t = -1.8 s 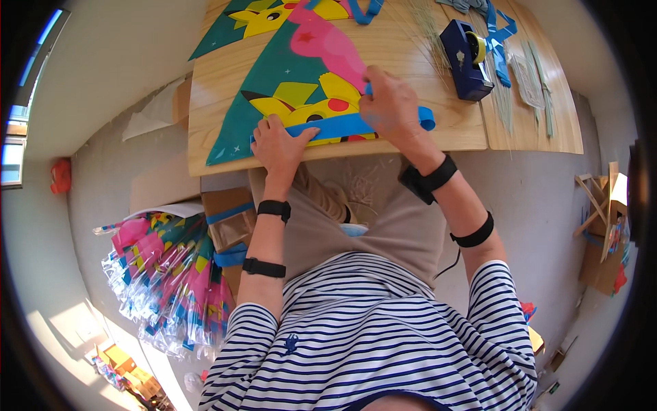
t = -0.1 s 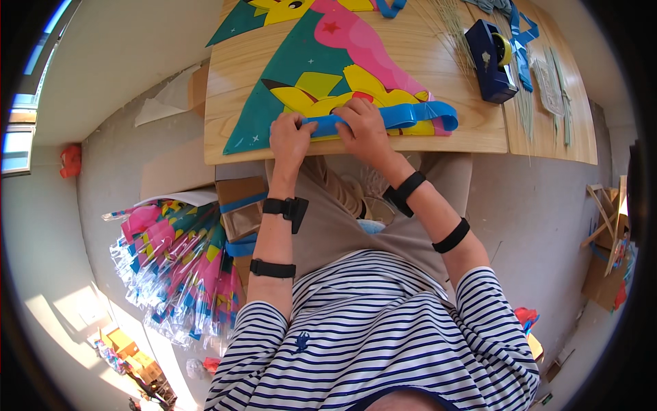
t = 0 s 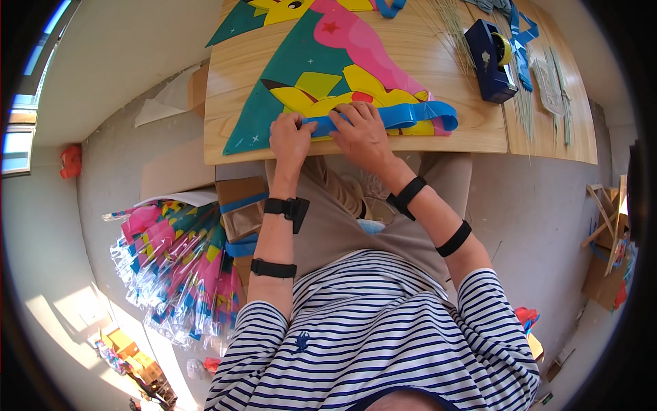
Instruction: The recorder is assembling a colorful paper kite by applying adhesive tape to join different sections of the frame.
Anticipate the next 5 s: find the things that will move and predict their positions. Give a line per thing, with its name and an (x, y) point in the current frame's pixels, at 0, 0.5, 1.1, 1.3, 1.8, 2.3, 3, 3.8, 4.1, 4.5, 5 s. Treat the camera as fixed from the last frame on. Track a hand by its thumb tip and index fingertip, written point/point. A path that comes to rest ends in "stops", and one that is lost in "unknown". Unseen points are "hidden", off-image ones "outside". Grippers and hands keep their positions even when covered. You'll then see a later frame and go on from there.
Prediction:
blue plastic ribbon: (378, 118) (373, 120) (374, 120) (373, 120) (367, 121) stops
left hand: (315, 126)/(303, 127) (314, 126)/(303, 127) (327, 138)/(332, 128) (320, 139)/(325, 129) stops
right hand: (336, 136)/(332, 115) (331, 162)/(331, 124) (333, 161)/(331, 124) (332, 159)/(329, 124) (409, 133)/(405, 97) (412, 137)/(409, 107) (407, 112)/(407, 101) (407, 105)/(403, 99) (411, 105)/(406, 100) stops

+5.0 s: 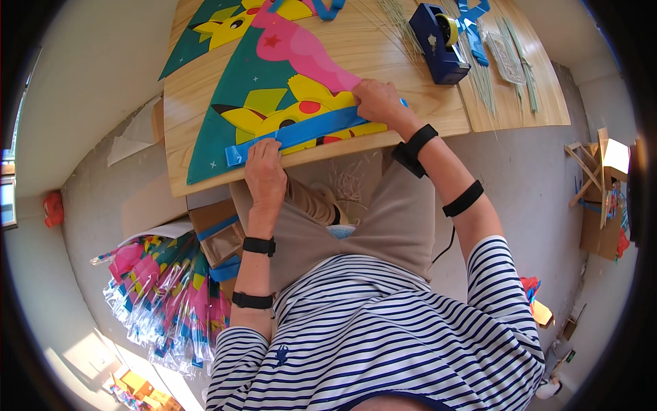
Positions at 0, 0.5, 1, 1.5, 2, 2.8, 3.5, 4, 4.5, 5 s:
left hand: (278, 154)/(278, 143) (277, 154)/(278, 144) (278, 154)/(278, 144) (281, 151)/(278, 144) (282, 139)/(274, 144) (296, 140)/(273, 142) (295, 138)/(273, 143) (255, 144)/(245, 150) (296, 152)/(293, 143) (302, 147)/(299, 142)
right hand: (364, 105)/(361, 103) (364, 110)/(361, 103) (362, 115)/(361, 104) (363, 118)/(359, 108) (365, 120)/(361, 112) (365, 109)/(364, 109) (316, 165)/(320, 125) (325, 168)/(325, 126) (328, 168)/(324, 126) (382, 104)/(388, 90)

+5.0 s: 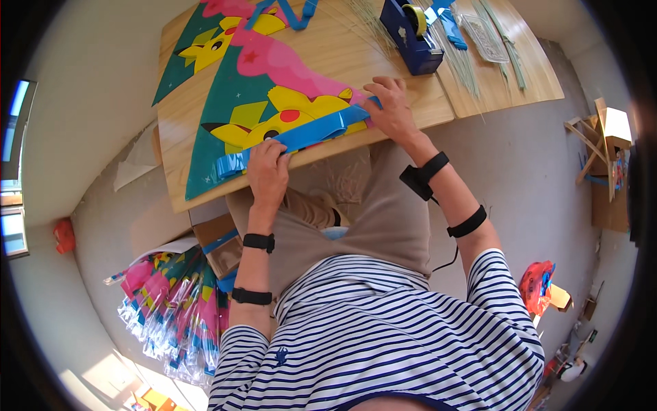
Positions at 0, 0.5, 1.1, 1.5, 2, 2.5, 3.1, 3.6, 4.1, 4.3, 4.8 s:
right hand: (360, 103)/(364, 89) (375, 106)/(378, 100) (348, 109)/(352, 104) (345, 105)/(352, 100) (340, 117)/(345, 115) (344, 112)/(347, 109) (342, 117)/(344, 104) (342, 118)/(345, 107) (344, 112)/(343, 106) (343, 113)/(344, 104) (347, 114)/(342, 110)

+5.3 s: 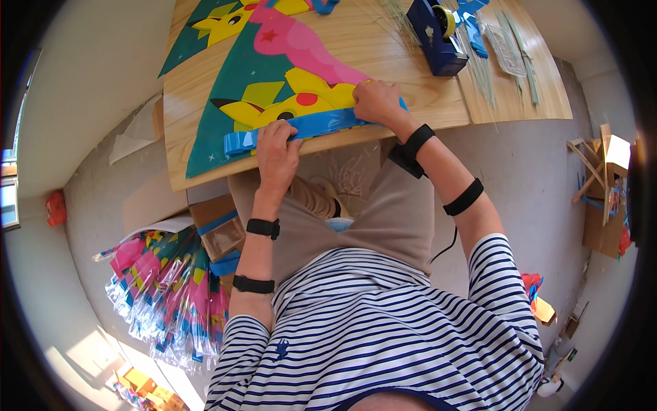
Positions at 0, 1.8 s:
blue plastic ribbon: (317, 123) (298, 130)
left hand: (300, 142)/(294, 134) (354, 122)/(342, 118)
right hand: (364, 105)/(362, 106) (387, 105)/(390, 101)

